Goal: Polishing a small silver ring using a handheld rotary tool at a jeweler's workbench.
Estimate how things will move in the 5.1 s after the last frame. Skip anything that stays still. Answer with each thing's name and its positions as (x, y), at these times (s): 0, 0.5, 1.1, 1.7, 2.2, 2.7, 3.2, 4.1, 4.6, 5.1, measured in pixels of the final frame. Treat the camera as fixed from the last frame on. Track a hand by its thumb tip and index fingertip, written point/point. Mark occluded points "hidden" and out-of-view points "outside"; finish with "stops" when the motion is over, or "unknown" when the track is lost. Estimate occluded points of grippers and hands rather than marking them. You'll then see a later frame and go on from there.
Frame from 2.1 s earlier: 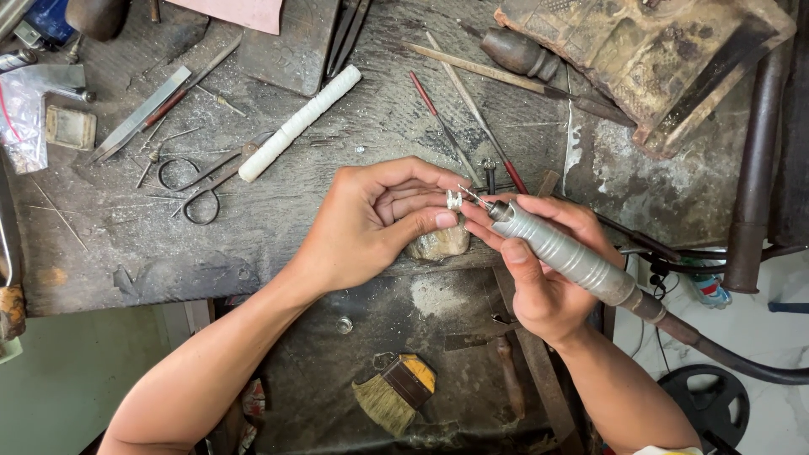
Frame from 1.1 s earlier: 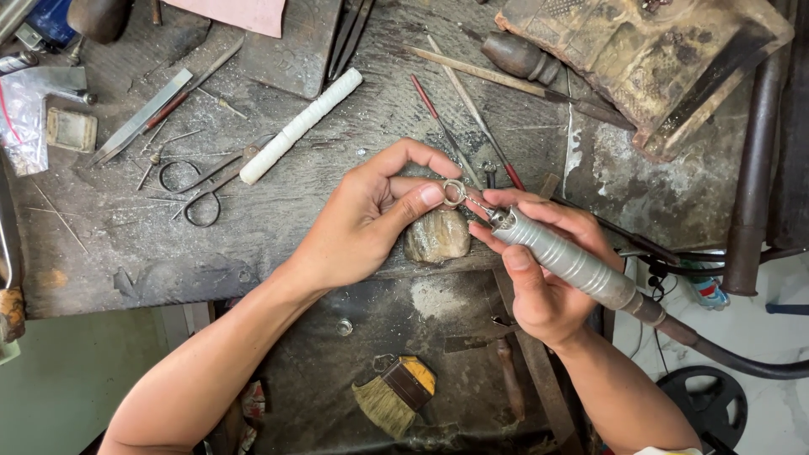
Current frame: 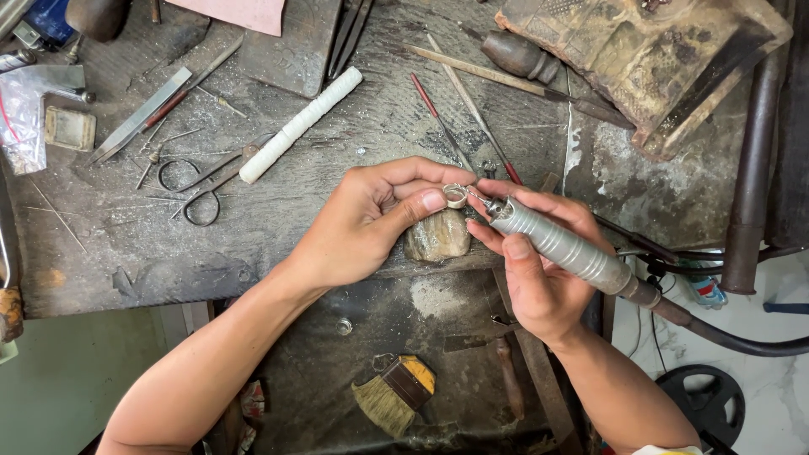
small silver ring: (455, 196) (444, 197) (446, 194) (452, 211) (453, 215) (452, 216) (449, 217) (445, 203) (444, 202) (449, 210)
silver handheld rotary tool: (561, 245) (566, 250) (581, 251) (567, 280) (566, 279) (564, 278) (562, 277) (577, 293) (565, 274) (563, 275)
left hand: (446, 198)/(472, 178) (454, 222)/(445, 185) (452, 216)/(451, 187) (440, 210)/(461, 202) (448, 220)/(438, 225) (444, 222)/(433, 227) (439, 219)/(433, 228) (441, 221)/(455, 189) (444, 224)/(450, 185) (449, 225)/(457, 196)
right hand: (512, 240)/(524, 197) (512, 237)/(525, 201) (519, 242)/(547, 210) (505, 263)/(536, 236) (505, 262)/(540, 236) (496, 259)/(530, 227) (484, 253)/(505, 224) (506, 269)/(528, 235) (510, 262)/(528, 221) (505, 268)/(523, 226)

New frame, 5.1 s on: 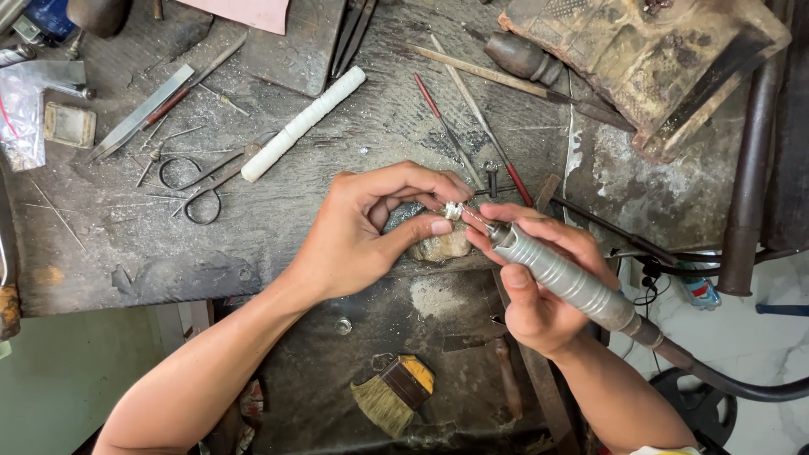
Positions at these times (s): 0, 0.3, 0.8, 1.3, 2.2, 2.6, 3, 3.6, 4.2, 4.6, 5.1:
silver handheld rotary tool: (565, 277) (565, 281) (571, 271) (567, 258) (567, 257) (567, 256) (567, 256) (562, 251) (563, 251) (577, 264) (567, 276)
left hand: (452, 225)/(460, 197) (450, 226)/(453, 199) (449, 220)/(454, 190) (443, 211)/(456, 188) (442, 212)/(454, 187) (449, 224)/(452, 190) (443, 220)/(449, 192) (447, 223)/(440, 155) (449, 226)/(445, 169) (444, 225)/(459, 202) (442, 219)/(446, 221)
right hand: (508, 269)/(525, 227) (509, 273)/(527, 231) (521, 266)/(538, 222) (523, 259)/(532, 214) (522, 258)/(533, 213) (522, 256)/(530, 212) (519, 253)/(530, 211) (516, 254)/(522, 210) (516, 253)/(523, 208) (520, 251)/(533, 220) (505, 262)/(519, 235)

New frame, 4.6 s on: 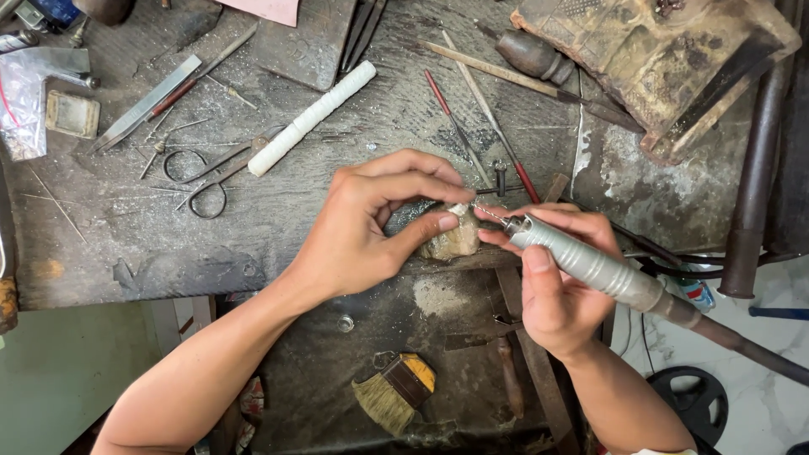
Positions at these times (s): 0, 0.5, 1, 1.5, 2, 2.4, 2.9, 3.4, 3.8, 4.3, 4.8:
small silver ring: (460, 210) (462, 210) (462, 213) (462, 214) (462, 217) (462, 216) (461, 215) (455, 201) (454, 201) (448, 207) (442, 203)
silver handheld rotary tool: (588, 263) (577, 275) (576, 274) (578, 268) (576, 273) (575, 274) (589, 288) (583, 277) (578, 273) (566, 270) (565, 267)
left hand: (455, 222)/(471, 199) (453, 217)/(457, 219) (455, 219)/(445, 223) (454, 219)/(441, 225) (454, 217)/(440, 227) (451, 218)/(440, 227) (455, 217)/(444, 224) (451, 218)/(440, 205) (452, 220)/(439, 202) (452, 226)/(436, 199) (451, 218)/(426, 193)
right hand: (530, 250)/(543, 219) (516, 260)/(529, 234) (512, 256)/(529, 234) (503, 252)/(523, 223) (498, 255)/(513, 224) (498, 251)/(511, 225) (521, 263)/(539, 239) (519, 260)/(531, 226) (514, 258)/(526, 224) (509, 252)/(523, 219) (508, 251)/(517, 215)

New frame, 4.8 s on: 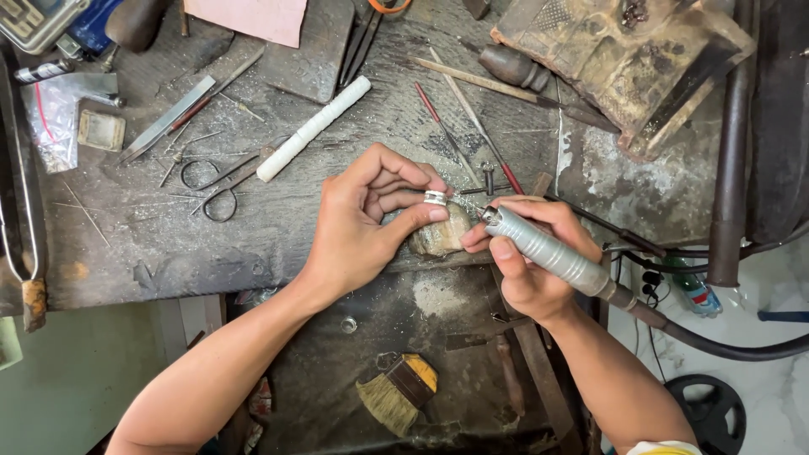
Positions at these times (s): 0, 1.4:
small silver ring: (435, 198) (391, 221)
left hand: (444, 212)/(419, 189) (392, 232)/(394, 208)
right hand: (495, 239)/(504, 208) (501, 255)/(504, 226)

